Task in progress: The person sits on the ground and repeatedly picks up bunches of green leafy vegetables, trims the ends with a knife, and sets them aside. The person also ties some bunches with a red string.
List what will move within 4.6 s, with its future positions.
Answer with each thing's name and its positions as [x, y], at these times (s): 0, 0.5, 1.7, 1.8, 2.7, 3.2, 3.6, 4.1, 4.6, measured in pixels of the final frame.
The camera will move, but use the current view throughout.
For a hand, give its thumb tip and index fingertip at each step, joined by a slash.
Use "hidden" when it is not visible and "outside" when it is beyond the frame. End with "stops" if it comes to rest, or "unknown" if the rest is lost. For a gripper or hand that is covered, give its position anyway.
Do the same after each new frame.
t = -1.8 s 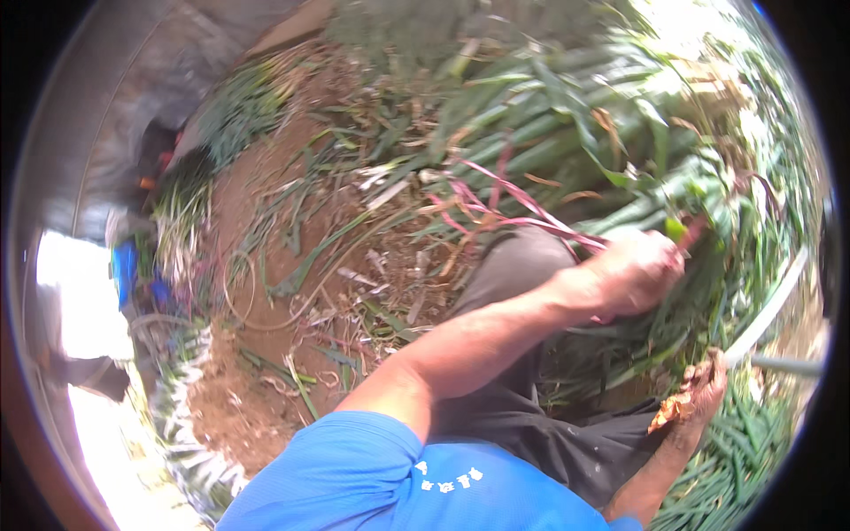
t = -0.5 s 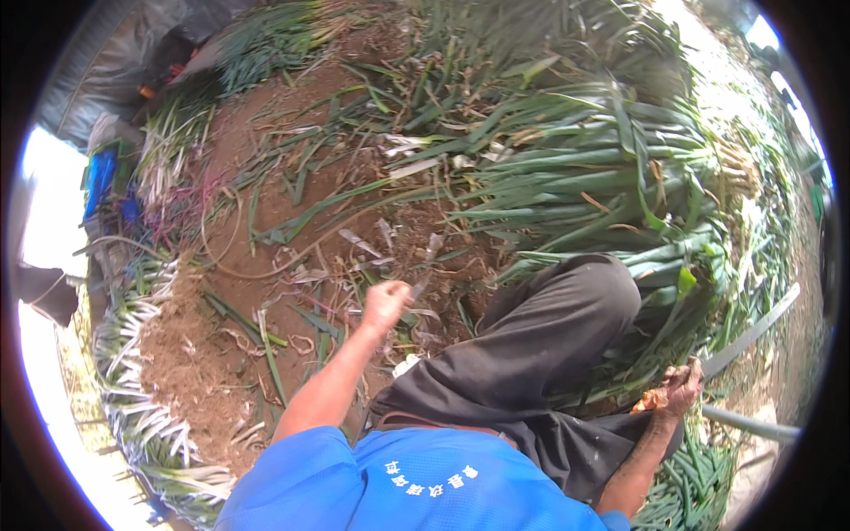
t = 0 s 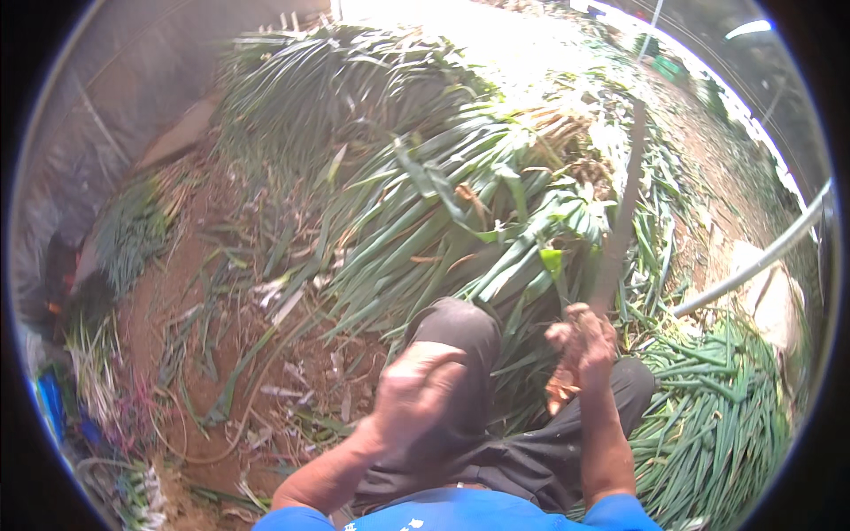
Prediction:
long knife with orange handle: [612, 259] [409, 171] [384, 68] [379, 68] hidden hidden hidden [385, 85] [385, 85]
air gun with hose: [263, 372] [263, 372] [263, 372] [263, 372] [263, 372] [263, 372] [312, 329] [289, 313] [337, 320]
left hand: [453, 369]/[452, 349] [398, 271]/[406, 283] [344, 79]/[346, 84] [323, 74]/[327, 78] [303, 276]/[311, 284] [322, 339]/[319, 334] [347, 317]/[343, 313] [303, 314]/[298, 329] [331, 318]/[334, 325]
right hand: [588, 311]/[569, 310] [432, 270]/[427, 247] [551, 350]/[548, 348] [547, 349]/[544, 348] [546, 348]/[542, 345] [546, 364]/[544, 365] [537, 374]/[535, 374] [522, 363]/[521, 361] [515, 367]/[513, 363]

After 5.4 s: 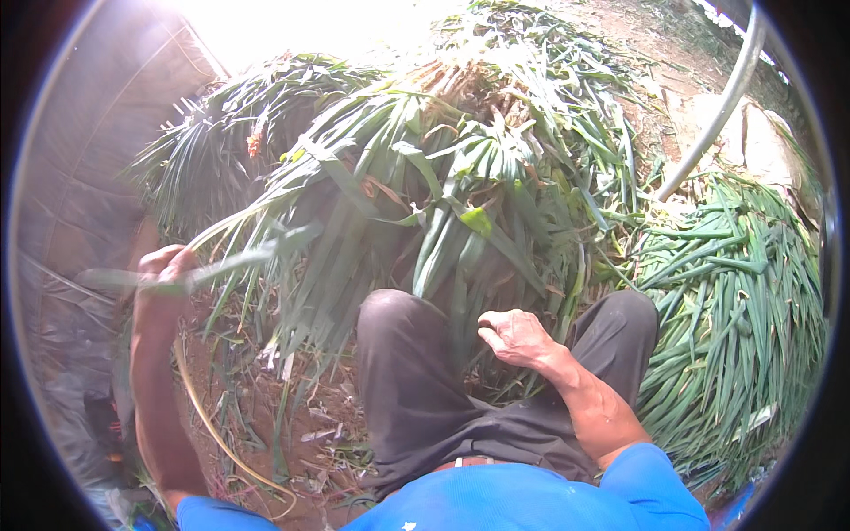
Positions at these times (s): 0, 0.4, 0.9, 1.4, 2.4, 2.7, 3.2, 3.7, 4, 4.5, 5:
air gun with hose: [193, 248] [283, 321] [316, 278] [333, 308] [258, 189] [286, 168] [290, 240] [375, 203] [584, 272] [679, 201] [643, 223]
large bunch of green onions: [352, 186] [352, 186] [342, 198] [358, 206] [368, 175] stops
left hand: [185, 254]/[194, 266] [280, 337]/[283, 348] [323, 281]/[330, 294] [346, 300]/[342, 295] [210, 341]/[230, 351] [340, 433]/[342, 422] [300, 337]/[344, 332] [410, 267]/[404, 256] [549, 337]/[529, 297] [553, 169]/[532, 139] [477, 171]/[463, 145]
right hand: [482, 331]/[481, 324] [463, 321]/[463, 314] [286, 181]/[296, 171] [300, 218]/[319, 207] [276, 202]/[280, 213] [274, 197]/[274, 205] [328, 372]/[319, 377] [458, 359]/[447, 345] [540, 303]/[536, 287] [670, 245]/[648, 218] [624, 251]/[614, 240]

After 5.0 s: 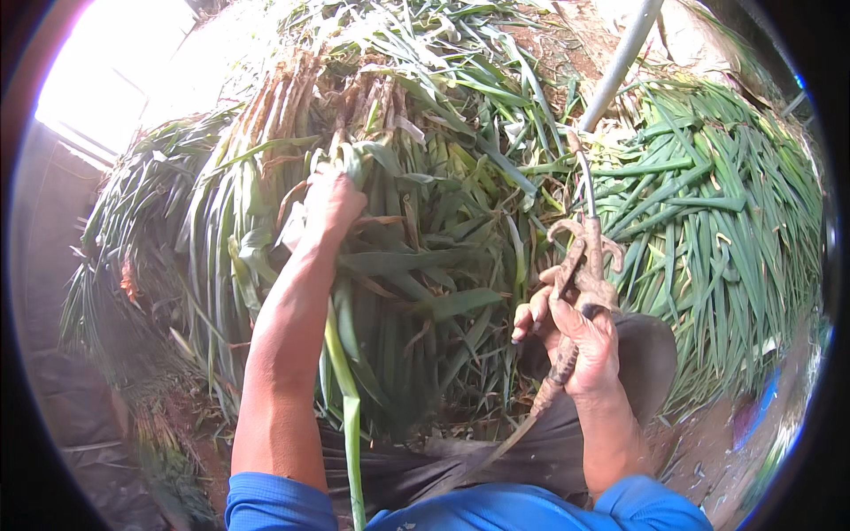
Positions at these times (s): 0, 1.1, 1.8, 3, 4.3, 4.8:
air gun with hose: [586, 265] [473, 344] [461, 289] [554, 211] [478, 358] [454, 285]
green onion stalk: [340, 170] [406, 283] [418, 283] [523, 246] hidden hidden
green onion stalk: hidden hidden hidden [395, 222] [423, 311] [426, 299]
left hand: [356, 200]/[329, 174] [413, 301]/[418, 296] [422, 307]/[426, 303] [418, 189]/[394, 182] [449, 332]/[432, 325] [440, 329]/[418, 314]
right hand: [563, 303]/[547, 275] [478, 376]/[486, 354] [458, 310]/[472, 295] [534, 222]/[534, 222] [481, 392]/[492, 374] [459, 303]/[470, 294]

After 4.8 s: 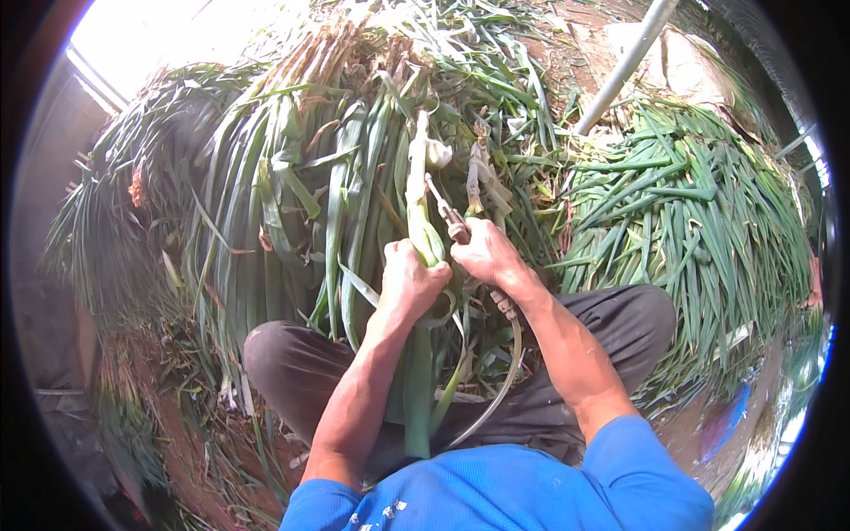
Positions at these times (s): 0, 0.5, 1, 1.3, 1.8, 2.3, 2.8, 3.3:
air gun with hose: [456, 226] [450, 168] [515, 127] [607, 155] [582, 186] [565, 199] [547, 203] [547, 205]
green onion stalk: [425, 243] [424, 253] [473, 227] [530, 222] [521, 206] stops
left hand: [439, 264]/[419, 251] [444, 271]/[426, 255] [493, 260]/[459, 201] [541, 193]/[522, 186] [434, 157]/[422, 145] [420, 142]/[413, 143] [446, 121]/[443, 114] [470, 173]/[461, 176]
right hand: [459, 241]/[468, 237] [447, 185]/[451, 185] [501, 144]/[488, 138] [589, 156]/[591, 162] [565, 207]/[568, 191] [552, 220]/[559, 196] [537, 224]/[543, 204] [536, 225]/[543, 203]

